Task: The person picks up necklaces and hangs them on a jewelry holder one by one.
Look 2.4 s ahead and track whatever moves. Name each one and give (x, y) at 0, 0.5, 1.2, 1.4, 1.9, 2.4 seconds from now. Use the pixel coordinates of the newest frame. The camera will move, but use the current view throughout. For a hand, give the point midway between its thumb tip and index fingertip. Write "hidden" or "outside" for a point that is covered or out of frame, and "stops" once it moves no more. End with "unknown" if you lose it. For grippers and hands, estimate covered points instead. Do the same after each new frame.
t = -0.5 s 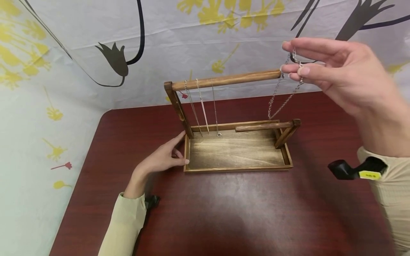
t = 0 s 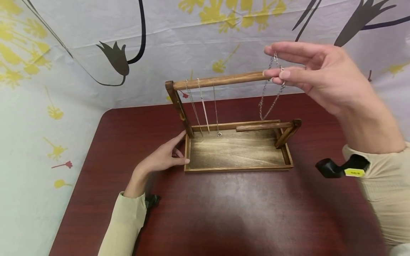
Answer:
silver chain necklace: (272, 86) (260, 90) (250, 97) (250, 100) (239, 104) (235, 105)
right hand: (282, 62) (267, 62) (252, 72) (249, 74) (242, 76) (240, 80)

